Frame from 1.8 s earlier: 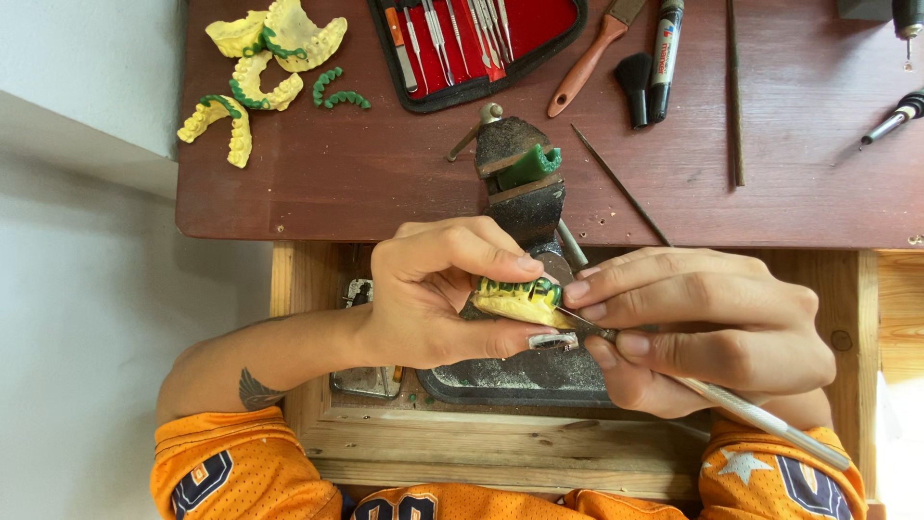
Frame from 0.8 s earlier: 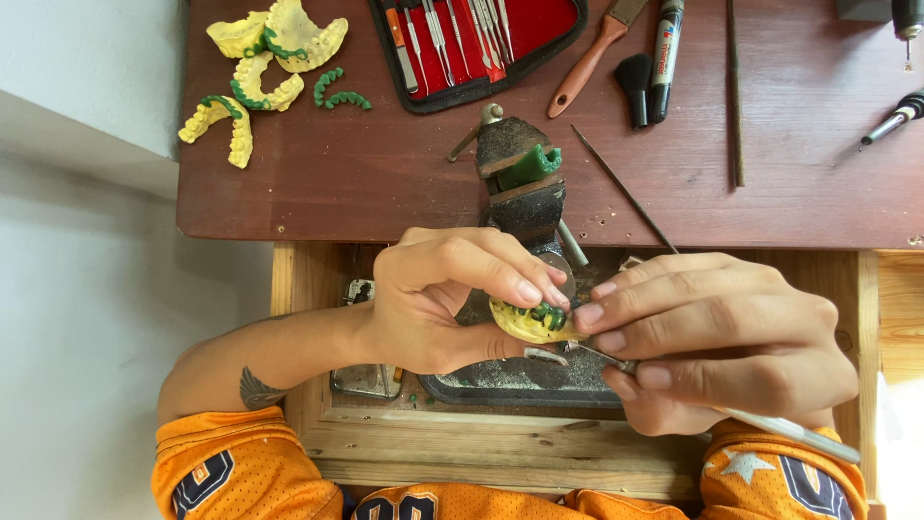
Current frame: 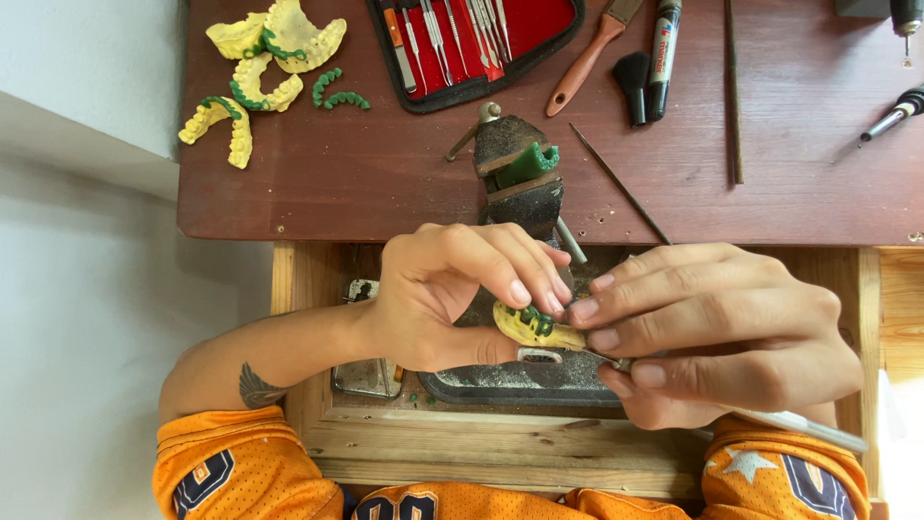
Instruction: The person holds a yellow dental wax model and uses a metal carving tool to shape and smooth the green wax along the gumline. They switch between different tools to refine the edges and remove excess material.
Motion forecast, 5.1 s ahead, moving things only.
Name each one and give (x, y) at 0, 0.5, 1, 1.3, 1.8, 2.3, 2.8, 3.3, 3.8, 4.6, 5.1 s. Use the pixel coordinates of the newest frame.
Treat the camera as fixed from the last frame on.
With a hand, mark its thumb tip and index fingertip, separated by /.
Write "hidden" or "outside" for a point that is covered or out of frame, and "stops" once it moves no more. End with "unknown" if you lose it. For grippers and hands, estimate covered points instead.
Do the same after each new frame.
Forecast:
yellow dental model with green wax: (534, 325) (518, 335) (519, 322) (522, 321) (521, 320) (519, 317) (517, 311) (517, 308) stops
silver-handled carving knife: (722, 402) (733, 415) (724, 399) (723, 396) (721, 396) (715, 396) (708, 395) (707, 393) (708, 394) (688, 407) (685, 405)
left hand: (517, 357)/(519, 299) (499, 339)/(558, 302) (523, 298)/(542, 284) (528, 294)/(540, 292) (526, 291)/(541, 291) (528, 290)/(540, 292) (524, 283)/(541, 287) (524, 282)/(540, 285) (525, 280)/(542, 284) stops
right hand: (608, 383)/(643, 380) (621, 395)/(661, 392) (596, 361)/(632, 363) (598, 365)/(628, 358) (593, 361)/(626, 360) (593, 362)/(623, 360) (584, 356)/(622, 359) (582, 349)/(621, 357) (587, 362)/(621, 359) (579, 364)/(610, 366) (570, 357)/(609, 365)

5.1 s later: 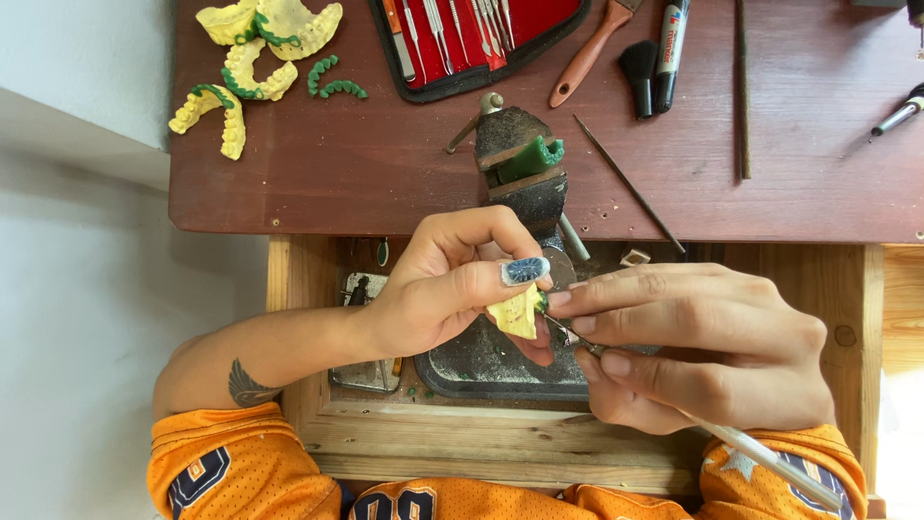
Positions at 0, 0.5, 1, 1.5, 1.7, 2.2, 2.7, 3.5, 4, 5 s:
yellow dental model with green wax: (515, 305) (517, 300) (515, 302) (531, 334) (536, 325) (553, 318) (534, 314) (512, 306) (514, 301) (510, 297)
silver-handled carving knife: (693, 415) (687, 413) (688, 409) (741, 421) (742, 427) (741, 435) (740, 442) (716, 409) (707, 400) (703, 395)
left hand: (524, 274)/(540, 282) (525, 271)/(542, 275) (523, 272)/(540, 280) (505, 349)/(535, 312) (510, 354)/(539, 288) (519, 343)/(528, 304) (513, 335)/(552, 281) (500, 258)/(551, 282) (505, 253)/(543, 282) (501, 247)/(539, 283)
right hand: (574, 362)/(613, 371) (569, 368)/(612, 365) (570, 369)/(613, 361) (625, 401)/(659, 388) (632, 413)/(660, 389) (617, 385)/(661, 391) (621, 407)/(647, 407) (594, 363)/(629, 373) (578, 360)/(617, 361) (576, 359)/(614, 356)

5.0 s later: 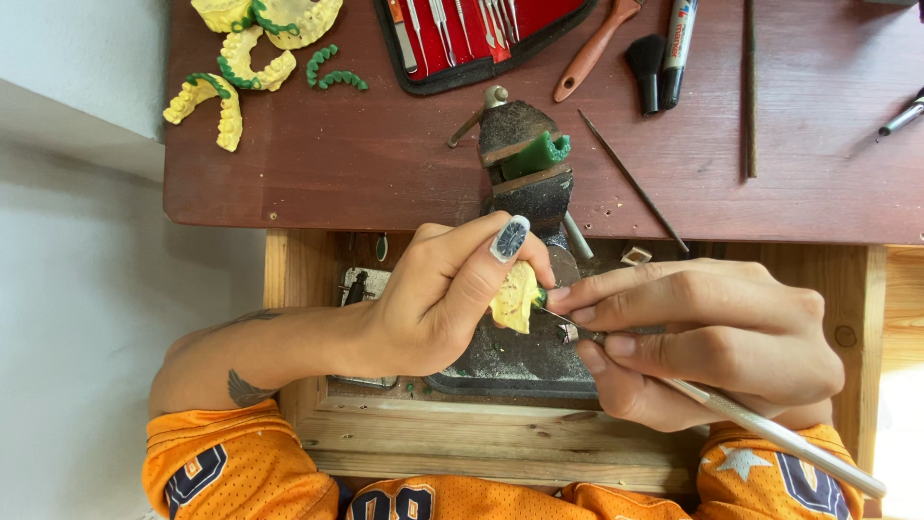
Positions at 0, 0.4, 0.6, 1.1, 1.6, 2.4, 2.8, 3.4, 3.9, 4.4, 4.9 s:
yellow dental model with green wax: (515, 296) (515, 300) (514, 300) (514, 297) (513, 297) (513, 291) (513, 291) (513, 297) (516, 322) (481, 319) (504, 287)
silver-handled carving knife: (713, 400) (714, 400) (711, 400) (709, 401) (709, 406) (677, 409) (672, 413) (678, 415) (739, 430) (735, 438) (853, 323)
left hand: (508, 245)/(544, 282) (511, 246)/(546, 289) (512, 244)/(546, 291) (508, 243)/(546, 288) (510, 241)/(545, 289) (512, 231)/(549, 288) (510, 231)/(547, 288) (513, 239)/(548, 292) (491, 306)/(545, 304) (484, 270)/(527, 319) (479, 245)/(536, 272)
right hand: (583, 361)/(622, 358) (583, 361)/(624, 359) (579, 360)/(624, 359) (578, 359)/(618, 362) (577, 359)/(625, 364) (572, 361)/(608, 361) (560, 364)/(599, 360) (566, 362)/(607, 364) (619, 377)/(664, 382) (615, 384)/(652, 389) (834, 334)/(754, 260)

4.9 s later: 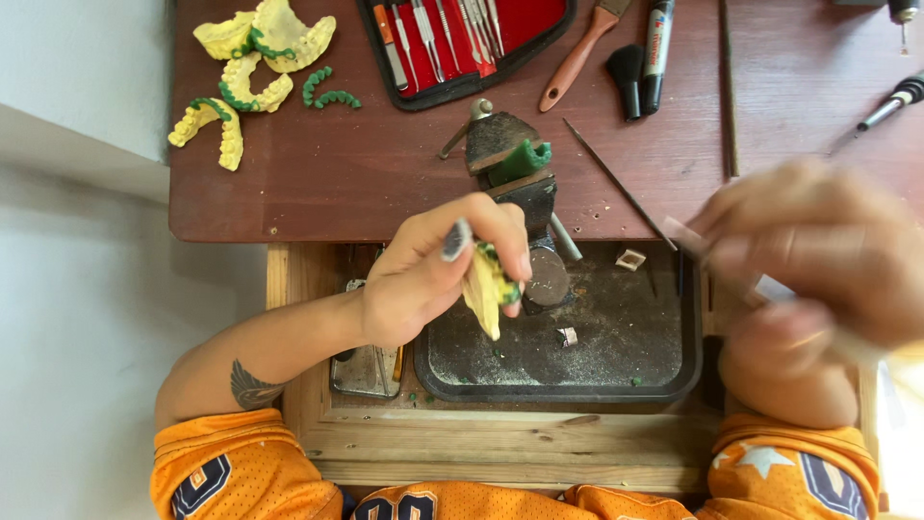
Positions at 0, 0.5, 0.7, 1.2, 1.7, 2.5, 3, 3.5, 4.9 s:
yellow dental model with green wax: (489, 287) (544, 270) (546, 275) (541, 301) (541, 300) (540, 296) (537, 299) (538, 302) (554, 294)
silver-handled carving knife: (772, 293) outside (732, 53) (707, 98) (717, 75) stops
small dark needle file: (621, 183) (621, 183) (621, 183) (621, 183) (628, 160) (575, 287) (570, 286) (581, 288) (595, 273)
left hand: (463, 248)/(519, 273) (549, 311)/(568, 227) (547, 316)/(562, 254) (538, 331)/(552, 282) (545, 326)/(562, 274) (525, 312)/(554, 267) (533, 308)/(553, 268) (527, 317)/(553, 272) (549, 316)/(560, 261)
right hand: (798, 319)/(727, 255) (747, 8)/(759, 23) (721, 49)/(719, 46) (678, 74)/(691, 58) (627, 154)/(629, 149) (607, 292)/(583, 273) (596, 288)/(579, 271) (602, 287)/(587, 274) (610, 278)/(598, 268)

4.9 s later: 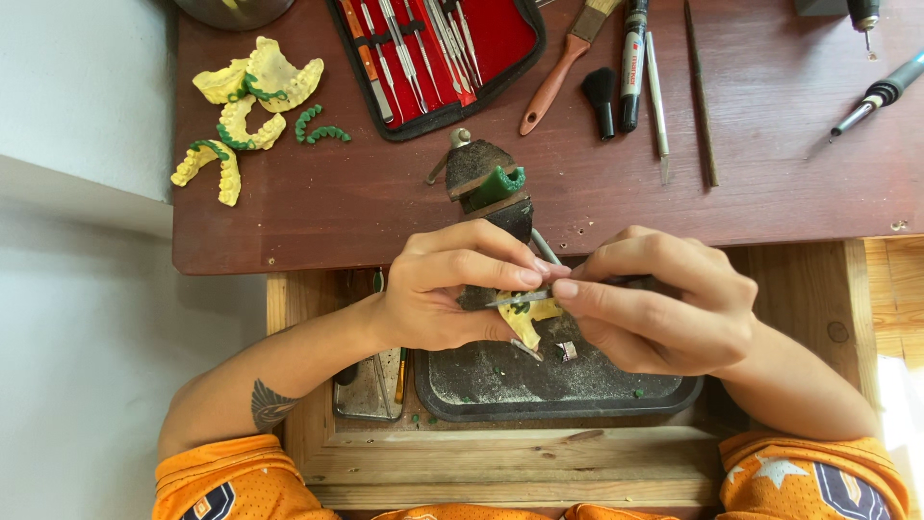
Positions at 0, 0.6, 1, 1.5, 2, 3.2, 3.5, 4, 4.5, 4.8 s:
yellow dental model with green wax: (525, 312) (523, 308) (524, 306) (523, 307) (527, 308) (508, 313) (507, 318) (507, 321) (514, 314) (514, 317)
small dark needle file: (564, 290) (555, 293) (553, 290) (549, 294) (550, 291) (574, 255) (566, 263) (560, 285) (592, 262) (583, 268)
left hand: (523, 334)/(528, 280) (522, 327)/(527, 283) (518, 329)/(526, 281) (521, 325)/(526, 281) (521, 325)/(533, 272) (515, 296)/(546, 269) (514, 299)/(543, 276) (514, 308)/(543, 284) (515, 306)/(540, 296) (512, 307)/(538, 301)
right hand: (577, 295)/(565, 286) (572, 305)/(558, 296) (564, 307)/(551, 292) (565, 301)/(549, 292) (561, 292)/(546, 283) (608, 279)/(564, 274) (603, 289)/(554, 282) (599, 281)/(547, 281) (615, 259)/(586, 255) (611, 260)/(573, 266)

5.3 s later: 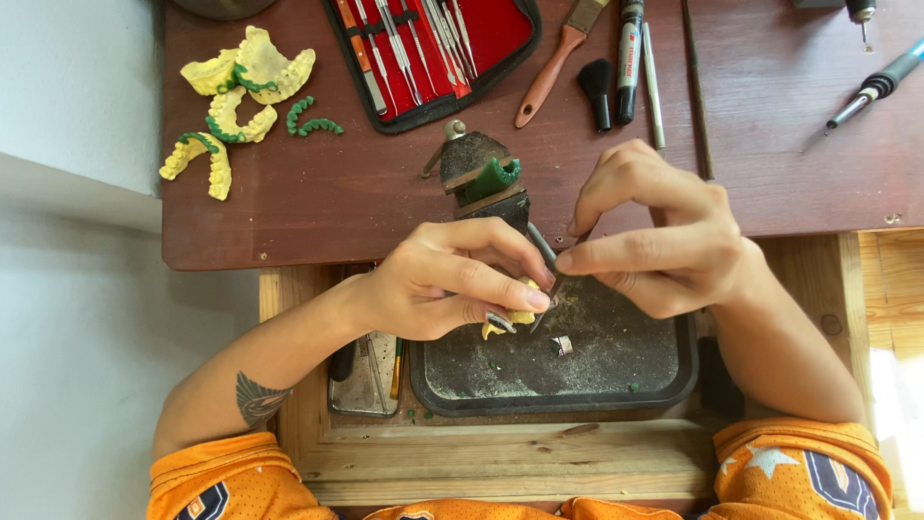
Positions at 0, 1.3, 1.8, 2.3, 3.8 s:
small dark needle file: (573, 263) (613, 229) (586, 271) (553, 288) (566, 304)
left hand: (509, 311)/(535, 301) (507, 315)/(531, 290) (516, 333)/(515, 301) (509, 328)/(509, 287) (506, 331)/(511, 291)
right hand: (596, 257)/(559, 263) (624, 229)/(612, 227) (602, 278)/(578, 261) (570, 291)/(544, 285) (574, 306)/(559, 301)

